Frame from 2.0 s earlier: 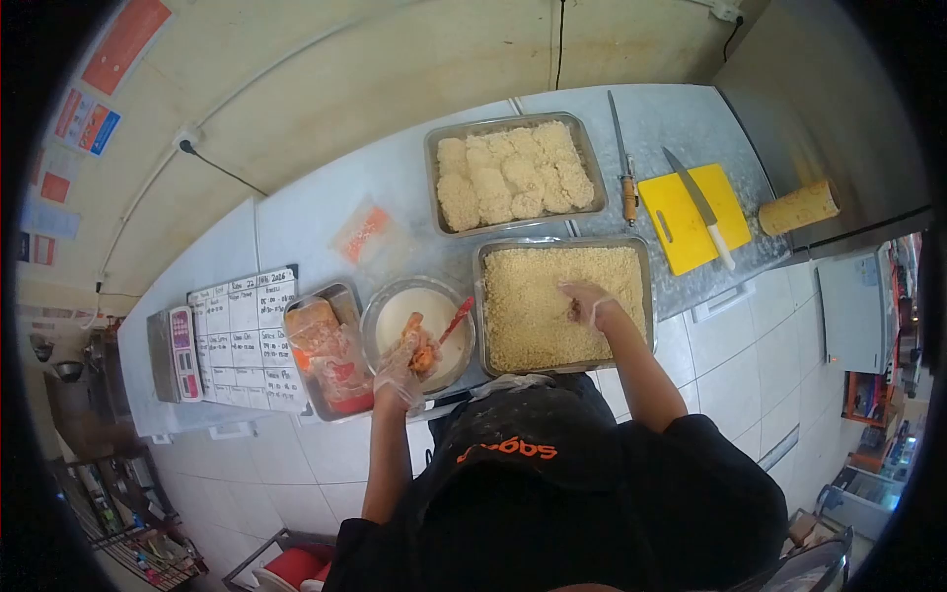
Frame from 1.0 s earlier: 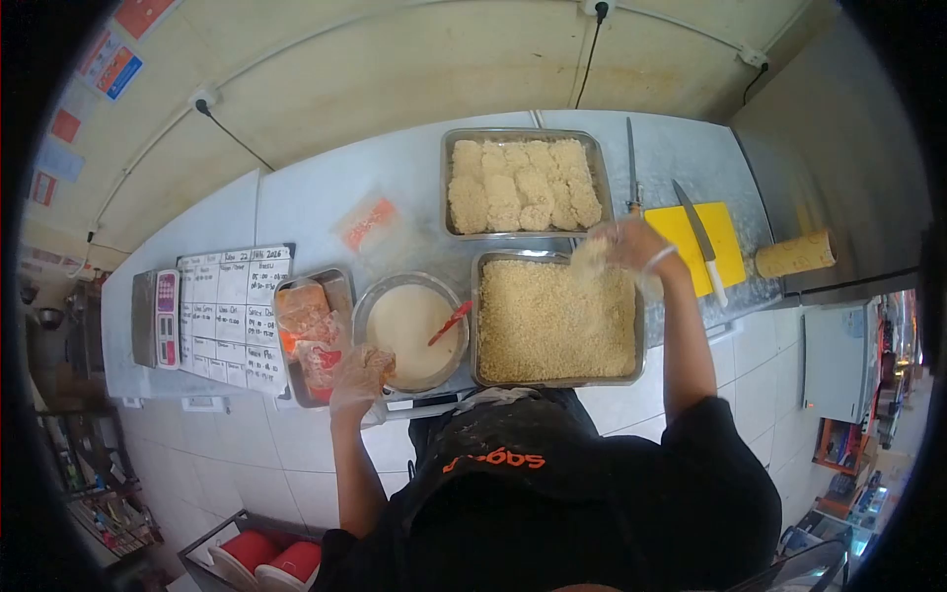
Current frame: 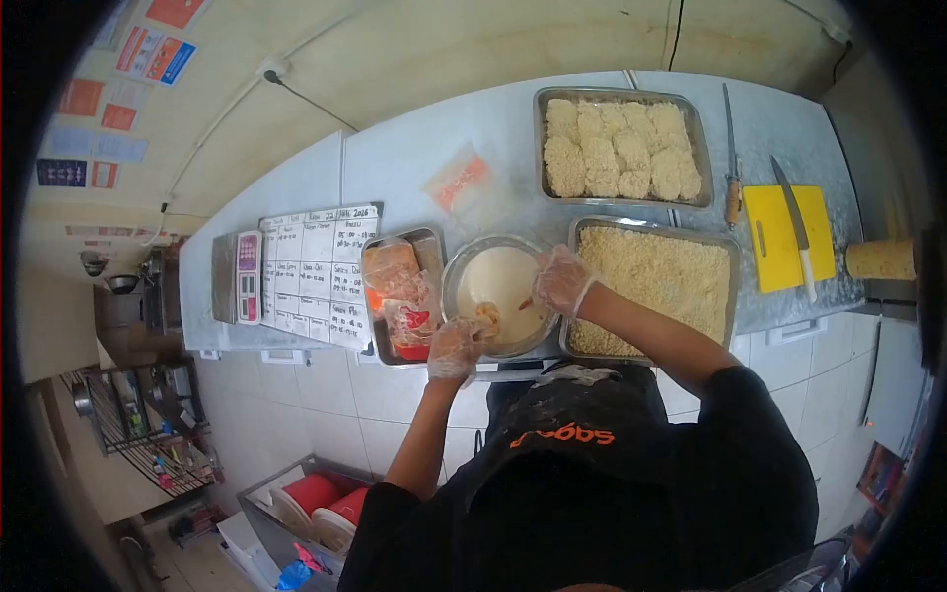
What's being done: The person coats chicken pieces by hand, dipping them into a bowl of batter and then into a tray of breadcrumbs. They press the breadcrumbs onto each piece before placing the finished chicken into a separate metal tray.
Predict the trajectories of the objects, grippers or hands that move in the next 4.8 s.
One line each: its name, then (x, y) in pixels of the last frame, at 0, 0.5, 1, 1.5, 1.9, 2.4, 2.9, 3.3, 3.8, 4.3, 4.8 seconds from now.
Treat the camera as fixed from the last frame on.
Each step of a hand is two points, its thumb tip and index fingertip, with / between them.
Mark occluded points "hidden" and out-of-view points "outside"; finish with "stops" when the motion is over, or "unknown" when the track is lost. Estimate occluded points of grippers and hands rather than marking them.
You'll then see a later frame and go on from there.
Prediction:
chicken fillet: (484, 315) (480, 303) (490, 318) (477, 301) (482, 307) (644, 297) (644, 297) (635, 293) (623, 287) (643, 291) (661, 296)
red-handled spoon: (534, 297) (535, 306) (534, 321) (543, 292) stops
left hand: (490, 335)/(482, 326) (491, 324)/(481, 314) (492, 323)/(483, 318) (465, 303)/(452, 296) (475, 306)/(464, 299) (603, 304)/(592, 290) (441, 301)/(435, 287) (387, 307)/(390, 296) (417, 314)/(409, 295) (417, 316)/(413, 299) (396, 321)/(394, 319)
right hand: (544, 292)/(547, 291) (552, 301)/(552, 298) (560, 320)/(558, 313) (709, 294)/(723, 283) (740, 317)/(742, 323) (694, 328)/(715, 308) (659, 295)/(660, 268) (655, 304)/(652, 267) (599, 324)/(604, 274) (629, 307)/(631, 284) (641, 311)/(634, 286)

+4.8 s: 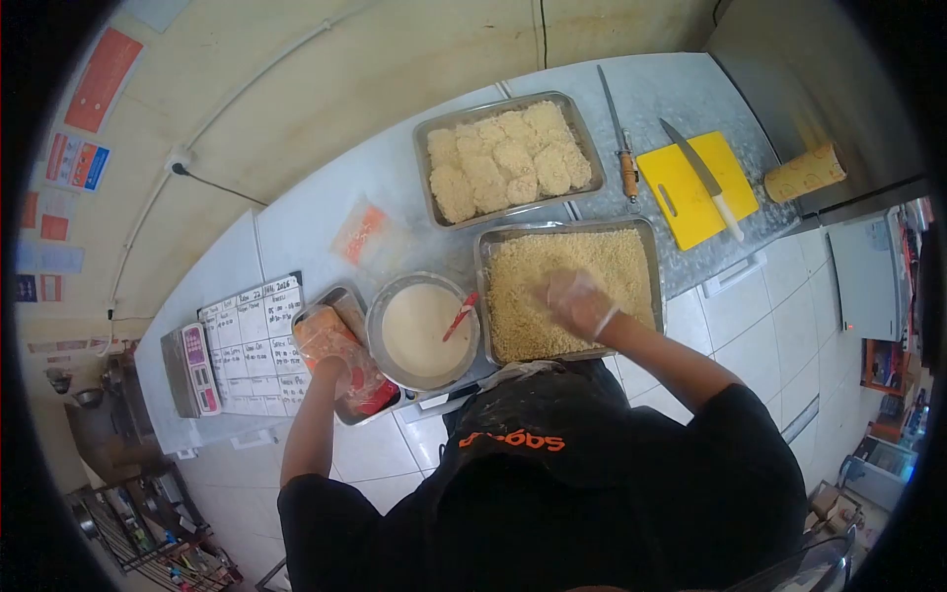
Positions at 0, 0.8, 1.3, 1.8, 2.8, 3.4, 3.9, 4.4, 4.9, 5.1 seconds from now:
chicken fillet: (550, 290) (536, 290) (536, 290) (536, 290) (603, 272) (584, 158) (579, 161) stops
chicken fillet: hidden hidden (293, 370) (386, 352) (394, 354) (389, 351) (367, 330) (397, 365) (404, 349) (407, 349)
red-handled spoon: (460, 315) (460, 315) (460, 315) (460, 315) (460, 315) (460, 315) (460, 315) (449, 322) (459, 340) (456, 342)
clear plastic chicken bag with red print: (360, 379) (351, 372) stops
left hand: (343, 380)/(340, 379) (327, 366)/(313, 353) (304, 359)/(285, 346) (381, 340)/(387, 330) (403, 354)/(400, 351) (393, 367)/(388, 359) (384, 345)/(377, 337) (413, 368)/(410, 361) (432, 370)/(421, 363) (434, 360)/(418, 343)
right hand: (554, 308)/(540, 287) (571, 291)/(569, 268) (532, 311)/(530, 263) (587, 272)/(595, 259) (615, 278)/(609, 255) (594, 150)/(573, 142) (518, 170)/(512, 161) (457, 316)/(463, 311) (473, 334)/(469, 330) (473, 341)/(470, 337)

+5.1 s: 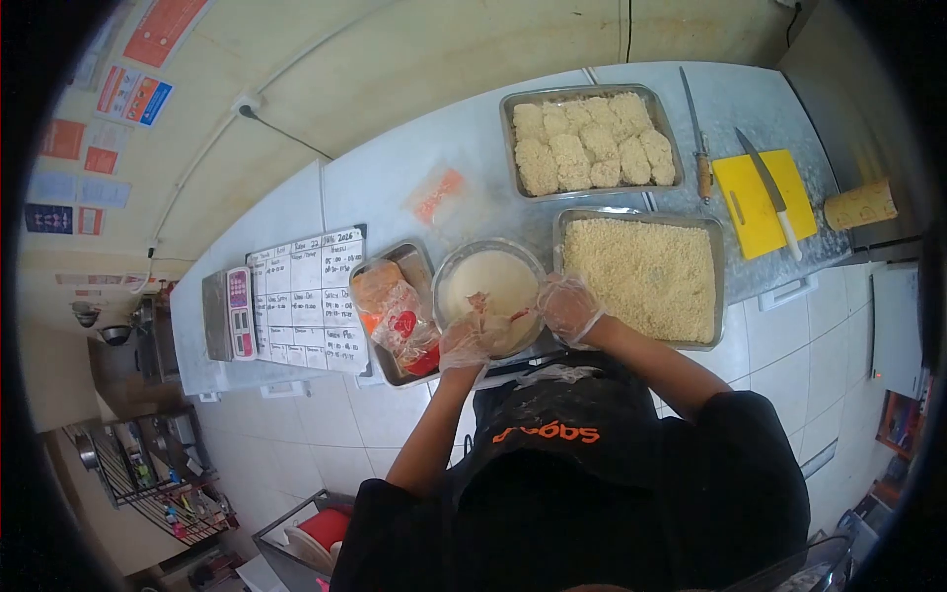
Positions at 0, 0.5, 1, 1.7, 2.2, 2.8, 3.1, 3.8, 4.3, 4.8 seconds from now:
chicken fillet: (481, 311) (484, 315) (470, 310) (646, 259) (646, 259) hidden hidden (605, 284) (638, 267) (638, 267)
red-handled spoon: (524, 314) (534, 319) (530, 288) stops
left hand: (503, 327)/(487, 309) (476, 315)/(454, 307) (457, 307)/(442, 307) (606, 287)/(592, 271) (431, 301)/(424, 292) (398, 334)/(401, 320) (407, 337)/(408, 320) (413, 345)/(413, 331) (407, 339)/(398, 318) (412, 340)/(405, 326)
right hand: (546, 313)/(543, 309) (551, 311)/(551, 308) (715, 291)/(719, 292) (688, 296)/(705, 270) (655, 261)/(646, 231) (599, 311)/(589, 259) (606, 306)/(596, 253) (616, 307)/(603, 281) (655, 315)/(638, 302) (656, 276)/(660, 253)

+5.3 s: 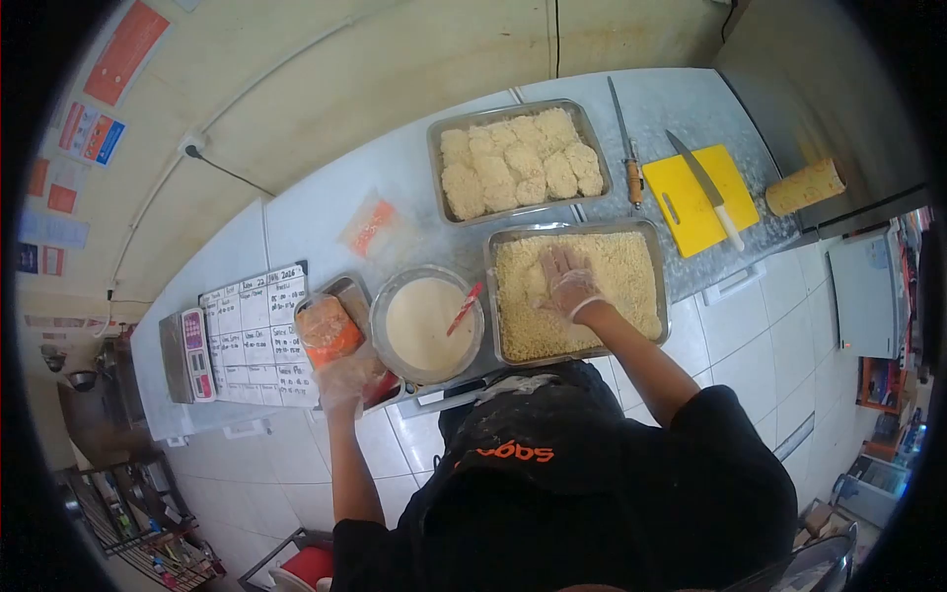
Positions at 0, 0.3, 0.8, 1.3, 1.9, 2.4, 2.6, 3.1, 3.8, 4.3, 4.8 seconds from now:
chicken fillet: (555, 275) (555, 275) (555, 275) (555, 275) (555, 275) (555, 275) (579, 279) (565, 277) (562, 263) (445, 137) (451, 137)
chicken fillet: hidden hidden hidden hidden hidden (390, 350) (363, 344) (376, 356) (376, 362) (372, 379) (369, 379)
clear plastic chicken bag with red print: (355, 377) (348, 382) (334, 371) hidden hidden (334, 362) stops
left hand: (357, 371)/(349, 365) (335, 376)/(329, 380) (335, 357)/(313, 339) (515, 261)/(503, 236) (474, 259)/(461, 241) (383, 345)/(371, 334) (375, 347)/(366, 337) (378, 358)/(366, 351) (374, 361)/(362, 358) (360, 377)/(346, 365) (359, 368)/(348, 359)
right hand: (534, 306)/(545, 255) (518, 305)/(527, 255) (560, 339)/(555, 335) (586, 293)/(599, 271) (533, 302)/(543, 255) (595, 267)/(601, 263) (578, 266)/(581, 275) (562, 273)/(576, 273) (595, 271)/(592, 248) (470, 142)/(460, 121) (453, 141)/(455, 134)

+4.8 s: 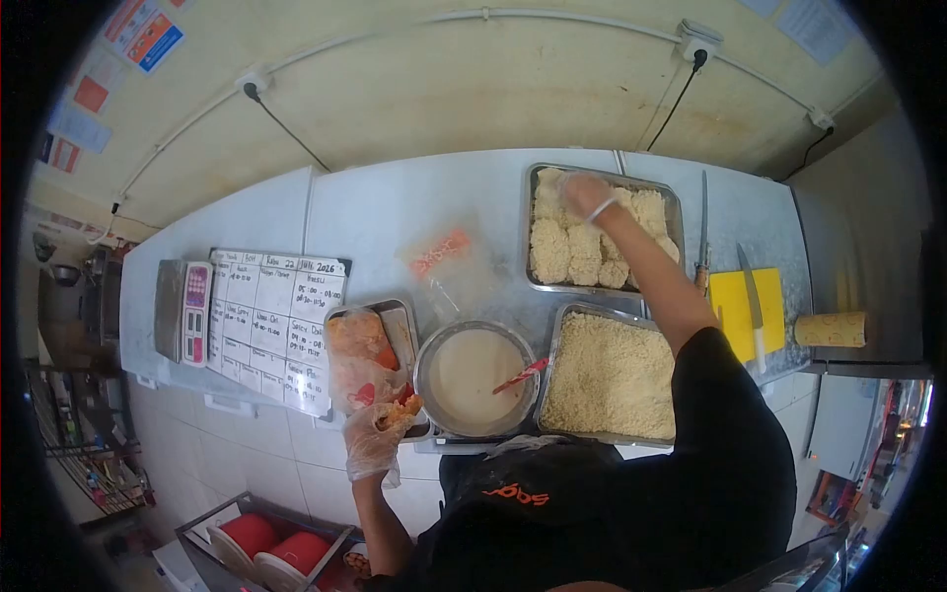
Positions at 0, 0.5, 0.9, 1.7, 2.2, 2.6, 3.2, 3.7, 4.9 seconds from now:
chicken fillet: (397, 411) (432, 374) (463, 396) (453, 378) (435, 366) (430, 385) (602, 367) (602, 367) (613, 365)
red-handled spoon: (519, 376) (519, 376) (510, 386) (510, 400) (518, 378) stops
left hand: (410, 420)/(397, 406) (438, 380)/(427, 377) (477, 427)/(472, 417) (474, 409)/(458, 399) (449, 380)/(434, 378) (462, 403)/(445, 397) (572, 399)/(555, 379) (344, 377)/(340, 368) (404, 407)/(398, 396)
right hand: (560, 198)/(563, 189) (544, 297)/(539, 282) (526, 386)/(524, 375) (529, 405)/(531, 402) (616, 382)/(625, 370) (689, 395)/(690, 398) (650, 407)/(672, 388) (649, 360)/(645, 338) (610, 380)/(608, 346)

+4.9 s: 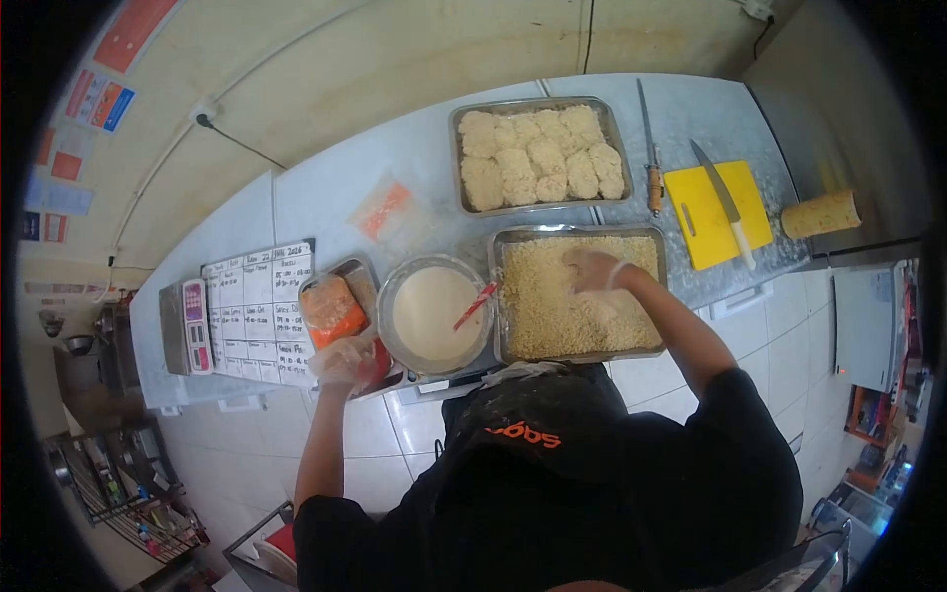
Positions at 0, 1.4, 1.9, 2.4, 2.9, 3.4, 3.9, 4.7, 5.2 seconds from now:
chicken fillet: (570, 277) (565, 280) (565, 280) (565, 280) (576, 290) (605, 284) (530, 135) (500, 130) (500, 130)
chicken fillet: hidden (288, 357) (356, 344) (410, 329) (419, 323) (407, 329) (399, 330) (409, 311) (433, 338)
clear plastic chicken bag with red print: (352, 361) (332, 351) (323, 356) stops
left hand: (373, 355)/(368, 348) (290, 363)/(276, 348) (345, 343)/(339, 334) (418, 334)/(399, 331) (426, 329)/(413, 327) (412, 337)/(402, 330) (407, 337)/(398, 327) (419, 343)/(414, 330) (418, 321)/(409, 316)
right hand: (570, 293)/(564, 261) (592, 301)/(596, 277) (533, 306)/(545, 258) (597, 278)/(607, 256) (576, 292)/(585, 271) (615, 286)/(609, 271) (556, 131)/(538, 116) (465, 314)/(472, 311) (476, 302)/(475, 299)

